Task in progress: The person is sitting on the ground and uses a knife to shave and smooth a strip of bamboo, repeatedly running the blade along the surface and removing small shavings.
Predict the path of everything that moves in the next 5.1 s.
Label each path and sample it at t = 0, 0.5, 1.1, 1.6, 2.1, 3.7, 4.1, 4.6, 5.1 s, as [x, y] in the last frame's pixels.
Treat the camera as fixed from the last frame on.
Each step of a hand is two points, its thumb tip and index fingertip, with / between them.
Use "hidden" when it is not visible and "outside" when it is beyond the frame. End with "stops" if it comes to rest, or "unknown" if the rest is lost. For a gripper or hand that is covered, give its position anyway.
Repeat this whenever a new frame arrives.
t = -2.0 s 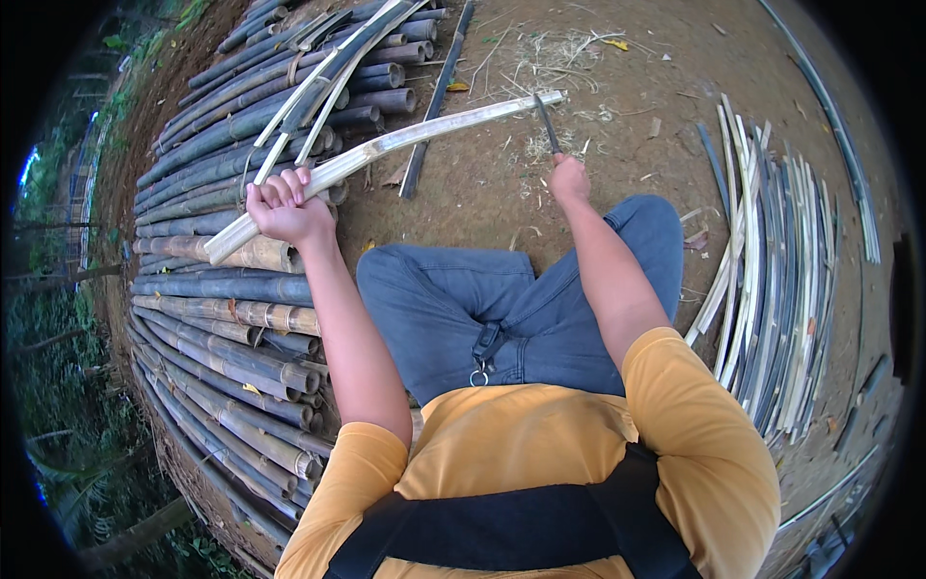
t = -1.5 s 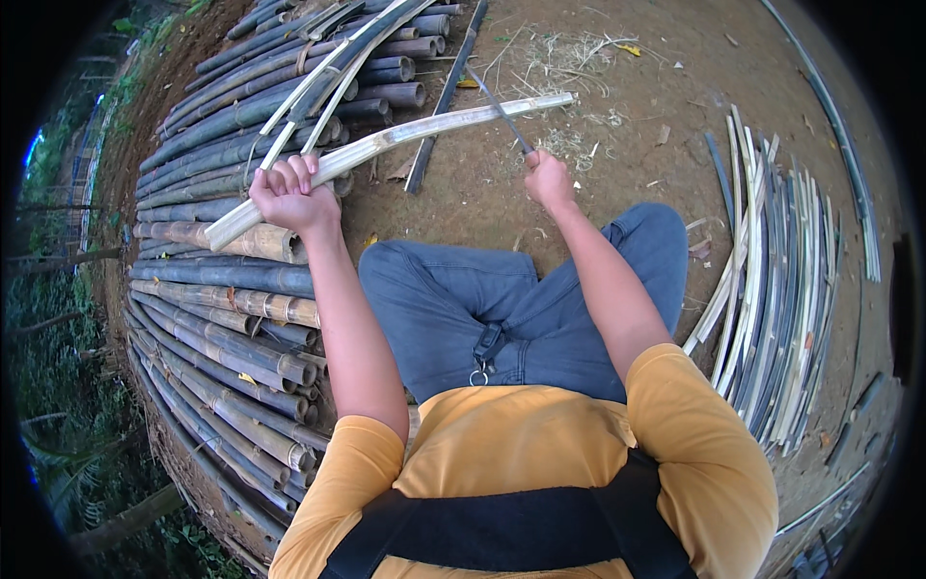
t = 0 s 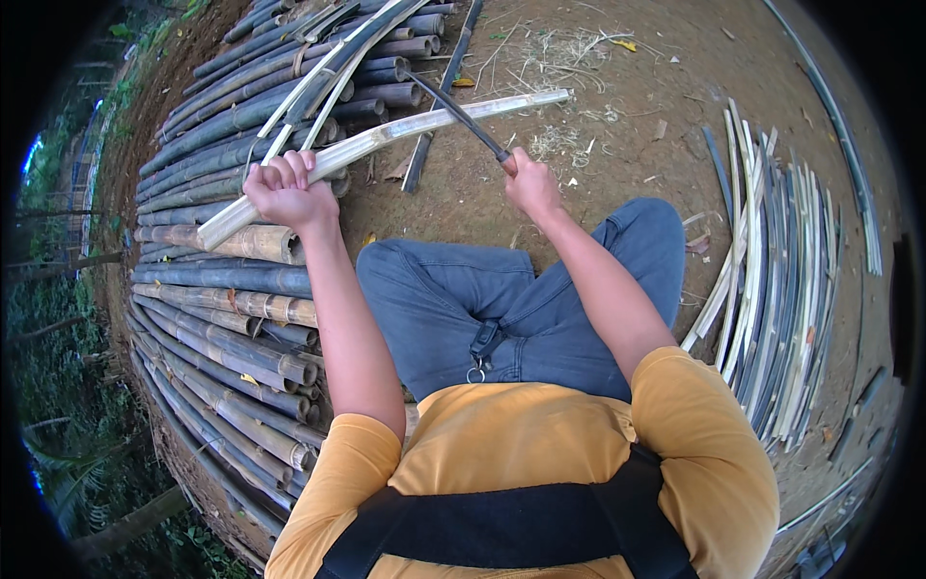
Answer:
pale split bamboo strip: [379, 136] [381, 134] [381, 136] [381, 138] [381, 137] [377, 141] [371, 145] [368, 147] [367, 156]
long knife with wooden handle: [463, 117] [462, 112] [458, 117] [453, 124] [494, 112] [522, 115] [533, 116] [500, 112] [471, 128]
right hand: [512, 167]/[517, 165] [511, 168]/[516, 164] [508, 173]/[511, 165] [504, 179]/[509, 170] [520, 166]/[527, 165] [535, 158]/[542, 159] [543, 160]/[548, 159] [532, 165]/[537, 160] [517, 183]/[525, 176]

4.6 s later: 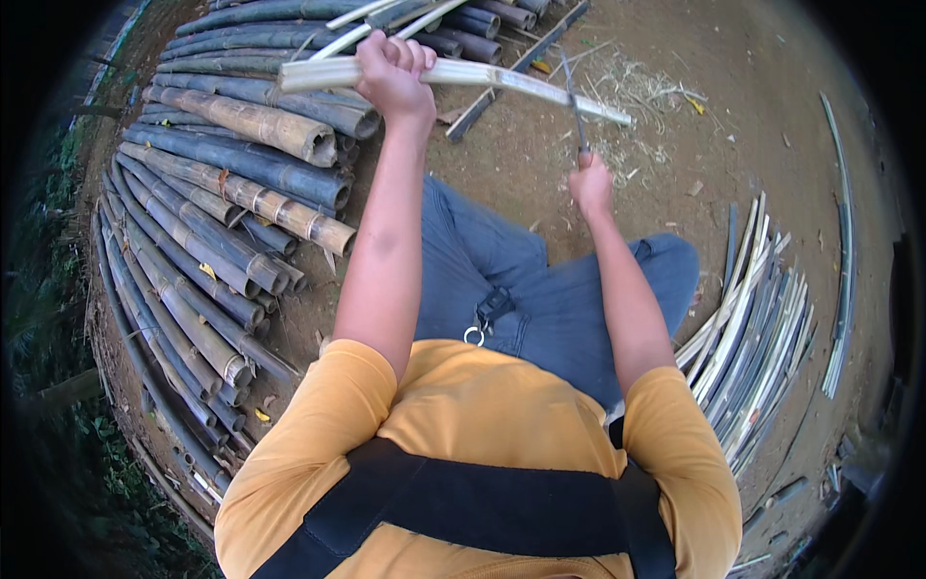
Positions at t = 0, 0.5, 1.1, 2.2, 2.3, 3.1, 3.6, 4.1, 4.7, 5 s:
long knife with wooden handle: [574, 107] [548, 108] [567, 108] [571, 116] [547, 107] [575, 116] [562, 105] [533, 91] [535, 93] [555, 105]
right hand: [582, 165]/[587, 163] [567, 175]/[575, 172] [575, 174]/[583, 172] [580, 175]/[587, 173] [565, 178]/[574, 173] [575, 169]/[582, 166] [569, 164]/[577, 161] [554, 162]/[563, 157] [557, 161]/[565, 154] [563, 163]/[569, 161]

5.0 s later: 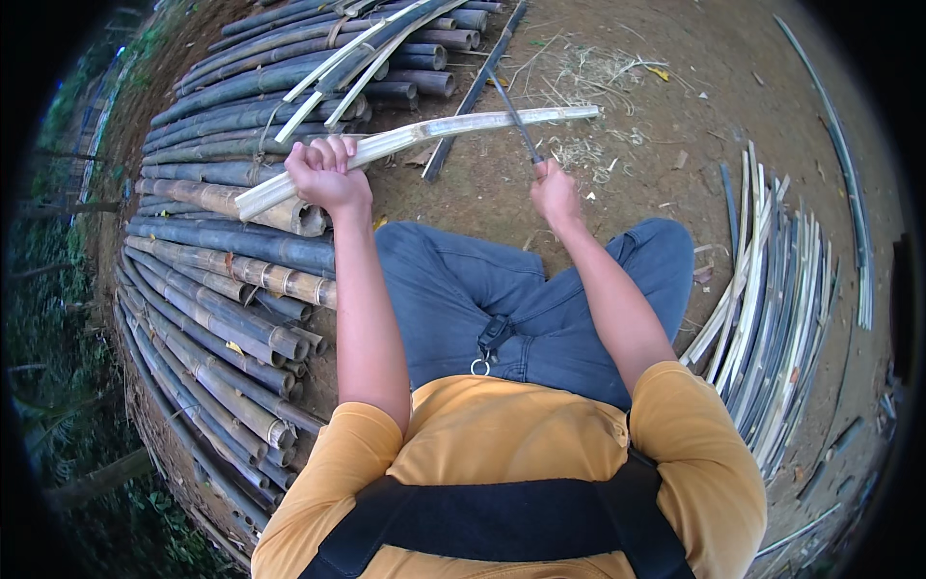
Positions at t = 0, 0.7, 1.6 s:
long knife with wooden handle: [517, 120] [484, 114] [545, 118]
right hand: [539, 177]/[545, 172] [519, 177]/[526, 172] [560, 160]/[562, 162]

